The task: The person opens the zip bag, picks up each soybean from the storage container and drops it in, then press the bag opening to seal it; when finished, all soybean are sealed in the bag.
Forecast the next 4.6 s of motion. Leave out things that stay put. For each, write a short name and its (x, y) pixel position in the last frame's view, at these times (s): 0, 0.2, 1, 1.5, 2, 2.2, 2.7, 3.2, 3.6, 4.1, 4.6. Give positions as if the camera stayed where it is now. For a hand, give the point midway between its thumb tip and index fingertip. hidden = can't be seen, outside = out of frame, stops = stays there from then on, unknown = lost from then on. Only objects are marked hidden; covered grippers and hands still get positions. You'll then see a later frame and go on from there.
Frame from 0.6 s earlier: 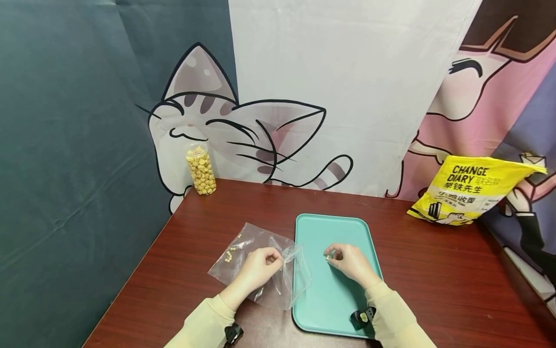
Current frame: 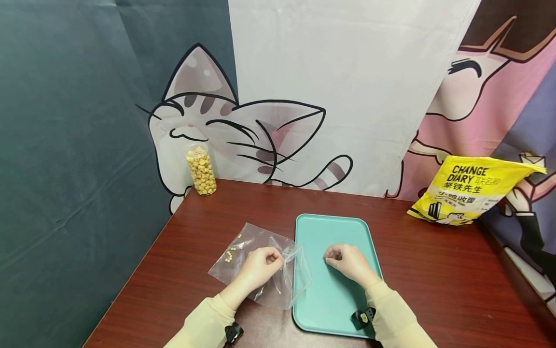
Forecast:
small yellow soybean: (326, 258) (322, 257) (305, 263) hidden hidden hidden hidden hidden hidden hidden hidden
small yellow soybean: hidden hidden hidden hidden hidden hidden (329, 258) (329, 259) (320, 255) (304, 261) hidden
right hand: (326, 262) (322, 260) (305, 265) (312, 262) (325, 258) (330, 258) (329, 259) (331, 260) (321, 258) (303, 265) (311, 254)

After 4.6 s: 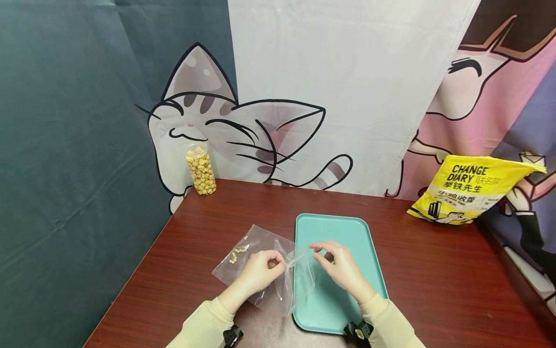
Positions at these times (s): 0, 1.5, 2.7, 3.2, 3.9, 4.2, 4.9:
clear plastic zip bag: (265, 269) (284, 261) (287, 269) (281, 273) (279, 291) (281, 295) (285, 301)
left hand: (283, 269) (277, 280) (253, 245) (247, 230) (314, 261) (311, 270) (309, 271)
right hand: (311, 254) (323, 246) (330, 247) (327, 256) (320, 264) (316, 270) (316, 279)

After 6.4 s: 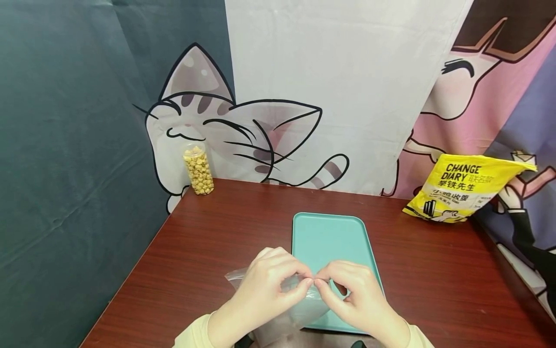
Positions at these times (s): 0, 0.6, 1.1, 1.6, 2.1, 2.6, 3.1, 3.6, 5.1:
clear plastic zip bag: (285, 307) (284, 311) (289, 315) (295, 317) (296, 310) (298, 304) (299, 300) (295, 299) (255, 259)
left hand: (311, 283) (313, 292) (307, 299) (291, 296) (264, 285) (250, 278) (240, 273) (232, 271) (232, 207)
right hand: (315, 287) (320, 297) (330, 309) (344, 310) (355, 305) (359, 300) (360, 293) (356, 296) (288, 225)

